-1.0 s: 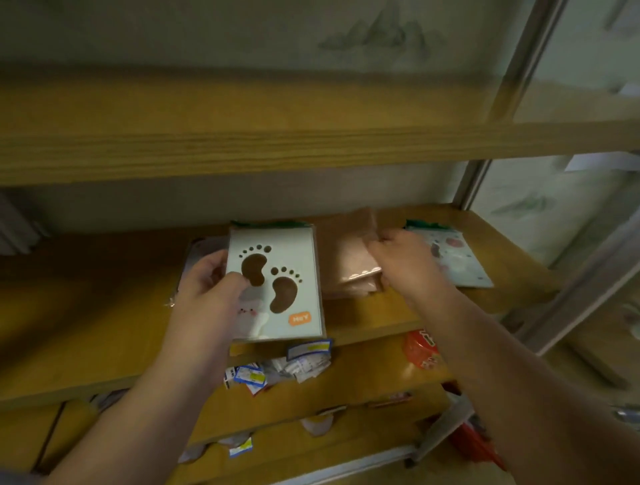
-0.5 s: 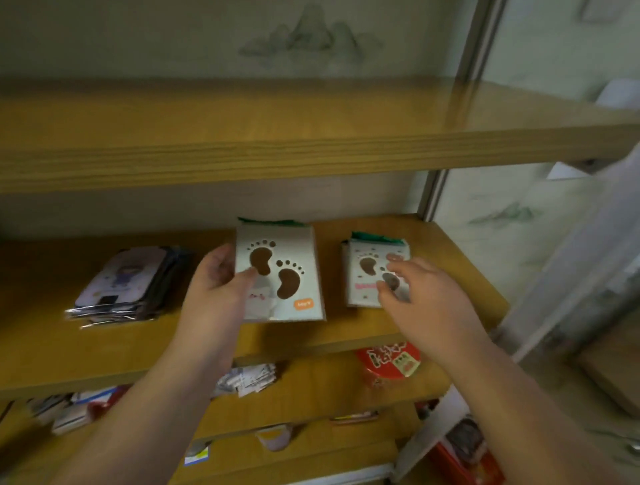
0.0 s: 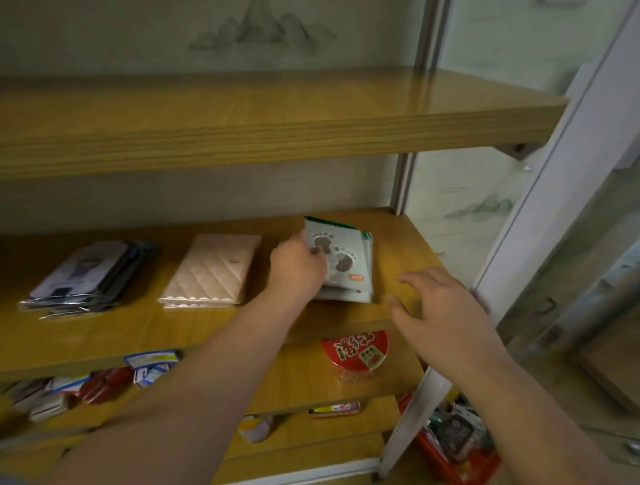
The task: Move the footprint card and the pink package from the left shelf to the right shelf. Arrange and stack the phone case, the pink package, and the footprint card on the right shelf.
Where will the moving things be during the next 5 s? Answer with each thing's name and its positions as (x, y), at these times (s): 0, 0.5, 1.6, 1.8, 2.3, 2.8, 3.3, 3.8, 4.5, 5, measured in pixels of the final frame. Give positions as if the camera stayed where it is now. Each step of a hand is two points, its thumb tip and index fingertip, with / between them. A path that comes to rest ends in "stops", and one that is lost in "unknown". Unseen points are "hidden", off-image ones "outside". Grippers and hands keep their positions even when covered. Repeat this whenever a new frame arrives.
pink quilted packages: (212, 270) (212, 270) (212, 270) (212, 270) (212, 270) (212, 270) (212, 270) (212, 270) (218, 268) (207, 248)
stack of cartoon phone cases: (88, 276) (88, 276) (110, 275) (116, 266) (81, 262) (104, 253) (102, 266) (99, 283) (75, 276) (75, 276)
left hand: (314, 246)/(313, 235) (256, 266)/(264, 244) (84, 243)/(94, 262) (88, 250)/(96, 253) (39, 274)/(26, 237) (63, 289)/(61, 248) (69, 258)/(56, 268) (68, 232)/(70, 233) (205, 256)/(205, 258) (198, 266)/(171, 235)
right hand: (389, 294)/(395, 270) (307, 273)/(314, 247) (90, 278)/(108, 261) (87, 282)/(121, 250) (42, 267)/(96, 233) (52, 285)/(91, 245) (81, 256)/(95, 262) (151, 240)/(168, 248) (215, 277)/(225, 264) (208, 262)/(238, 223)

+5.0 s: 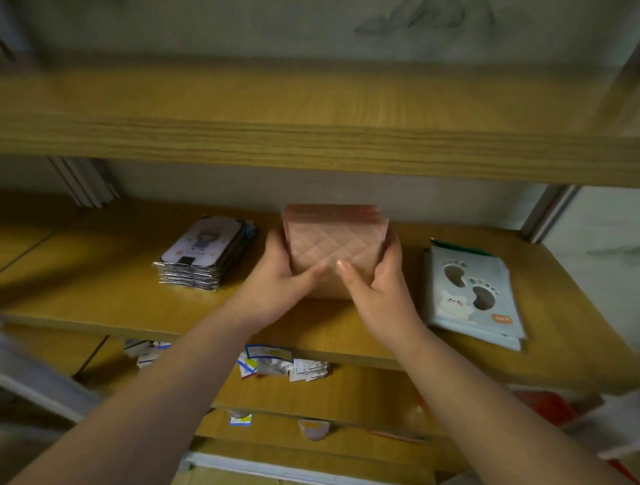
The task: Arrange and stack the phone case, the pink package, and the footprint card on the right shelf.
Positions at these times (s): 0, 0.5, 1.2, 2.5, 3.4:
pale blue footprint card packets: (473, 292) (473, 292) (473, 292) (494, 260) (491, 282)
pink quilted packages: (334, 248) (329, 245) (335, 267) (323, 267) (323, 267)
left hand: (326, 267)/(300, 228) (322, 245)/(306, 243) (346, 228)/(329, 237) (478, 291)/(467, 245) (485, 280)/(465, 276)
right hand: (339, 265)/(370, 228) (327, 240)/(348, 247) (373, 246)/(391, 252) (498, 288)/(532, 245) (498, 279)/(507, 291)

